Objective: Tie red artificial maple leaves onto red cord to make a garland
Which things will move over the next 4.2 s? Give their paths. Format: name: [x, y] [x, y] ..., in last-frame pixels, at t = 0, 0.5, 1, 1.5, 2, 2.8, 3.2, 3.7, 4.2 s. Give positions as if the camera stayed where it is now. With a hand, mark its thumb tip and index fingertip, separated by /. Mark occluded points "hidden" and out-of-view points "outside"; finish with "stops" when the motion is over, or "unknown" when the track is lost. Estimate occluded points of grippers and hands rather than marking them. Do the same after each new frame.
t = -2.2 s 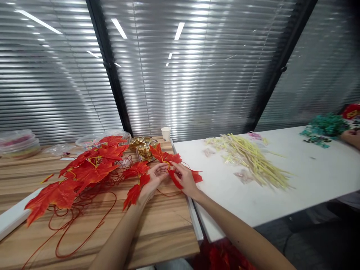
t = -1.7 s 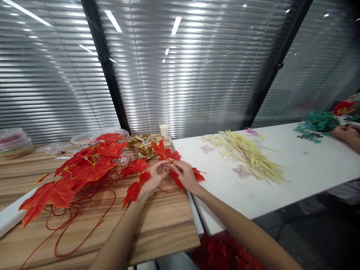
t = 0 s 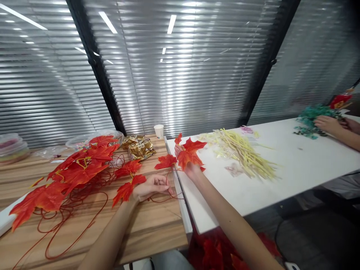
red cord garland with maple leaves: [183, 157] [188, 156] [179, 164] [192, 167] [193, 166] [193, 169] [193, 171] [189, 171] [188, 171]
red maple leaf sprig: [130, 178] [130, 178] [130, 178] [130, 178] [130, 178] [130, 178] [130, 178] [130, 178] [125, 197]
left hand: [169, 190]/[169, 189] [169, 185]/[170, 188] [158, 167]/[159, 169] [167, 181]/[165, 185] [161, 181]/[162, 179] [151, 177]/[160, 183] [154, 179]/[158, 175] [144, 186]/[147, 182] [126, 195]/[124, 196]
right hand: [186, 148]/[180, 145] [194, 148]/[194, 146] [180, 155]/[180, 160] [186, 150]/[184, 159] [164, 178]/[159, 173] [168, 164]/[165, 165] [171, 162]/[168, 162] [165, 169]/[161, 171] [159, 177]/[158, 180]

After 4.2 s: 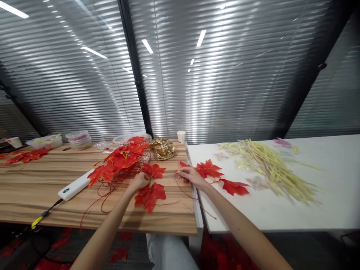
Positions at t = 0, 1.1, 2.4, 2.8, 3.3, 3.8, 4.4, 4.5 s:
red cord garland with maple leaves: [205, 173] [214, 172] [206, 172] [206, 173] stops
red maple leaf sprig: [151, 184] [180, 154] [170, 169] stops
left hand: [151, 183]/[150, 183] [184, 152]/[182, 154] [179, 167]/[181, 167] stops
right hand: [179, 173]/[178, 176] [184, 167]/[182, 167] [183, 167]/[180, 169] [182, 167]/[181, 171] [183, 167]/[181, 171] [183, 167]/[181, 169] [183, 168]/[182, 171] [183, 168]/[182, 172]

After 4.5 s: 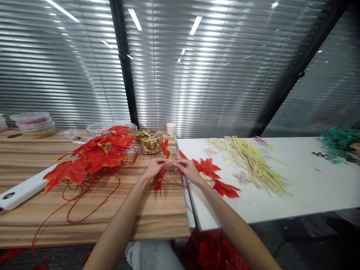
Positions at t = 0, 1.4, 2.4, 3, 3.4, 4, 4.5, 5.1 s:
red maple leaf sprig: [163, 165] [166, 167] [166, 167] [168, 167] [172, 165] [175, 164] stops
left hand: [171, 162]/[172, 163] [174, 165]/[174, 168] [176, 166]/[175, 170] [173, 160]/[172, 167] [170, 158]/[173, 163] [165, 154]/[172, 160] [165, 154]/[171, 162] [168, 156]/[173, 164]

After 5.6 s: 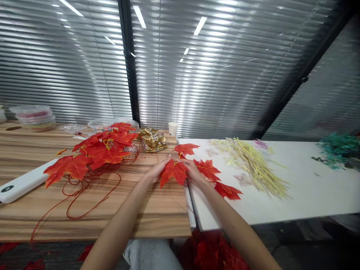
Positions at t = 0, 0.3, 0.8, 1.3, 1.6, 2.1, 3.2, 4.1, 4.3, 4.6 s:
left hand: [171, 155]/[176, 162] [173, 156]/[177, 162] [174, 158]/[177, 162] [176, 159]/[177, 163] [176, 161]/[176, 164] [176, 162]/[177, 164] stops
right hand: [179, 161]/[176, 165] [178, 162]/[177, 167] [178, 162]/[177, 167] [177, 163]/[176, 168] [176, 163]/[177, 169] [176, 164]/[176, 169] [175, 165]/[176, 172] stops

